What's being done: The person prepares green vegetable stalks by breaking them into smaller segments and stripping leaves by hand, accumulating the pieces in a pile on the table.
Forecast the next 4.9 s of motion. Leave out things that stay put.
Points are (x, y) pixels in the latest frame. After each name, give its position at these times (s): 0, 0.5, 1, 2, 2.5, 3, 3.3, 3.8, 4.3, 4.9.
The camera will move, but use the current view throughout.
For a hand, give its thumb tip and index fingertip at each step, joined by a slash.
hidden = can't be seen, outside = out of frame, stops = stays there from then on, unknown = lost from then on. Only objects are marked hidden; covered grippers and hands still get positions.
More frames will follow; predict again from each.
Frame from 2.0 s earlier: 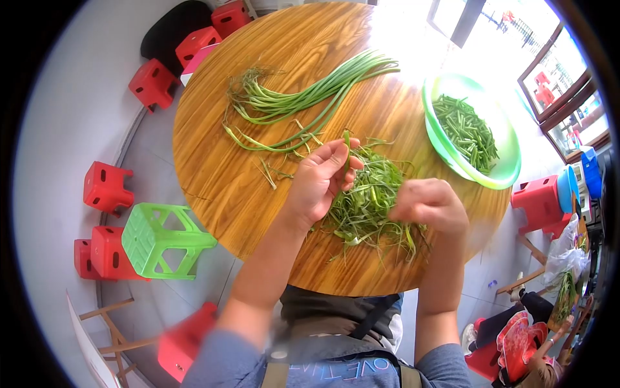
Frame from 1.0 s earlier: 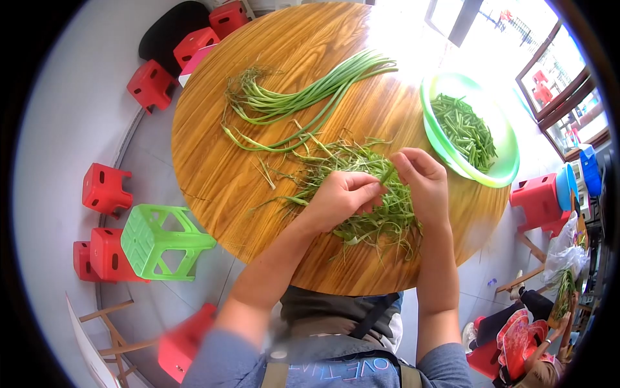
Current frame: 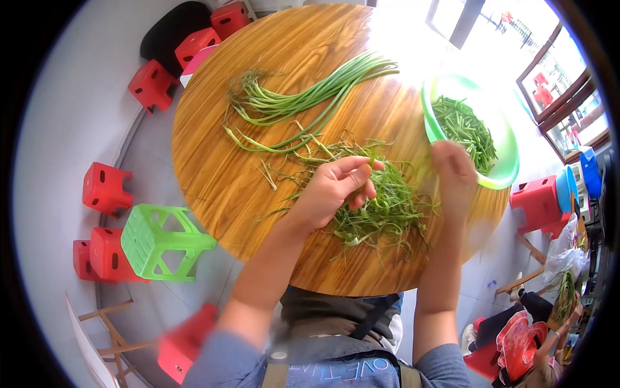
green garlic scape stalk: (371, 170) (383, 180) (347, 165) (376, 170) (346, 163) (340, 151) (377, 169) (368, 175) (379, 175) (377, 169)
left hand: (367, 171)/(379, 170) (379, 190)/(387, 189) (346, 154)/(357, 155) (372, 181)/(377, 178) (337, 145)/(349, 143) (335, 145)/(352, 143) (372, 176)/(381, 185) (368, 176)/(370, 189) (373, 177)/(377, 193) (371, 179)/(385, 173)
right hand: (434, 149)/(435, 145) (395, 165)/(395, 163) (384, 210)/(384, 203) (380, 170)/(386, 169) (372, 213)/(378, 213) (391, 180)/(395, 179) (410, 154)/(398, 164) (373, 180)/(375, 169) (383, 173)/(387, 165) (456, 143)/(460, 135)

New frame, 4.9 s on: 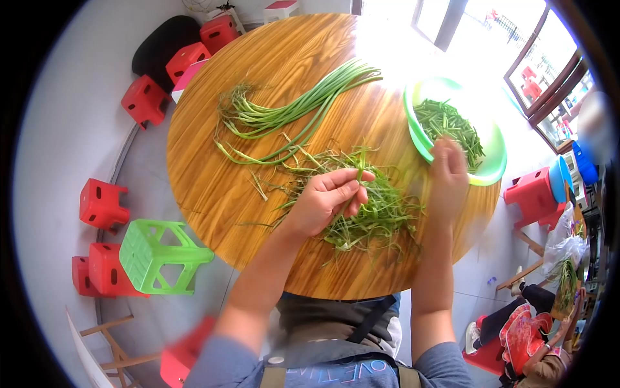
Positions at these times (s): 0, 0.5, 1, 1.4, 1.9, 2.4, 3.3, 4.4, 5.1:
green garlic scape stalk: (360, 175) (362, 184) (319, 159) (345, 171) (369, 183) (349, 188) (356, 185) (340, 175) (366, 183)
left hand: (355, 184)/(369, 178) (360, 181)/(368, 187) (312, 152)/(329, 151) (339, 169)/(350, 179) (360, 187)/(366, 200) (347, 185)/(352, 197) (349, 185)/(360, 185) (325, 171)/(334, 173) (356, 188)/(367, 187)
right hand: (437, 143)/(441, 135) (379, 168)/(378, 164) (361, 204)/(352, 194) (370, 175)/(369, 165) (379, 164)/(369, 166) (358, 195)/(356, 183) (370, 185)/(367, 176) (359, 186)/(356, 174) (388, 173)/(376, 167)

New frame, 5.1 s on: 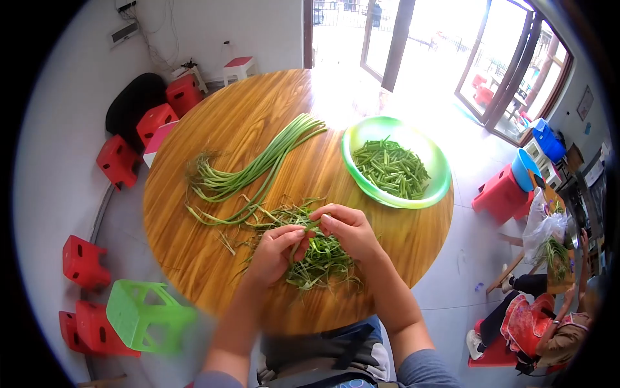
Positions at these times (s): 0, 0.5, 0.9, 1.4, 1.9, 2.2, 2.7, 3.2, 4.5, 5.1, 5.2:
green garlic scape stalk: (308, 229) (305, 227) (305, 228) (304, 223) (306, 220) (313, 222) (306, 225) (267, 219) (317, 227) (312, 233) (307, 229)
left hand: (301, 234)/(311, 232) (296, 234)/(303, 230) (301, 233)/(306, 229) (300, 230)/(303, 224) (297, 226)/(307, 222) (305, 230)/(310, 221) (299, 229)/(303, 221) (260, 210)/(270, 206) (309, 237)/(314, 233) (310, 240)/(308, 236) (306, 235)/(306, 233)
right hand: (324, 217)/(314, 215) (321, 216)/(314, 214) (311, 218)/(303, 221) (306, 226)/(303, 210) (369, 189)/(368, 183) (355, 190)/(356, 181) (312, 227)/(311, 230) (294, 274)/(297, 272) (328, 205)/(320, 212) (320, 235)/(317, 229) (316, 232)/(313, 226)

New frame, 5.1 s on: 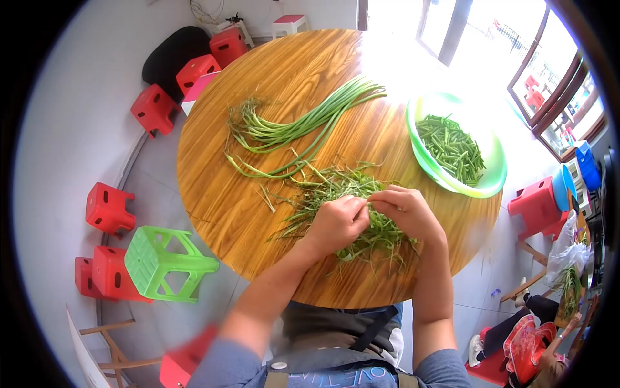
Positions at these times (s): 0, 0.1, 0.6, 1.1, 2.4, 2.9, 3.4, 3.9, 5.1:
green garlic scape stalk: (368, 202) (364, 197) (353, 195) (362, 191) (363, 193) (356, 176) hidden hidden hidden
left hand: (365, 209)/(363, 205) (362, 203)/(362, 201) (348, 193)/(353, 203) (356, 192)/(364, 195) (360, 204)/(362, 195) (342, 186)/(352, 187) (358, 196)/(350, 209) (334, 173)/(330, 162) outside/(532, 373)
right hand: (377, 205)/(374, 198) (374, 201)/(372, 195) (370, 197)/(365, 186) (379, 186)/(379, 171) (372, 196)/(368, 189) (421, 171)/(414, 161) (454, 158)/(466, 147) (360, 192)/(363, 178) (393, 170)/(394, 164)

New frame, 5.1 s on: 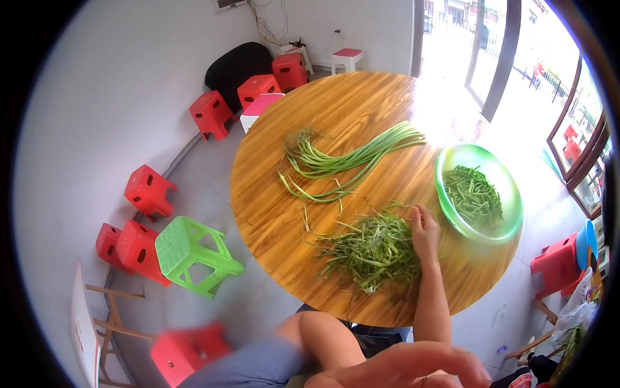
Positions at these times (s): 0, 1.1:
left hand: outside/(467, 347) (370, 189)/(367, 180)

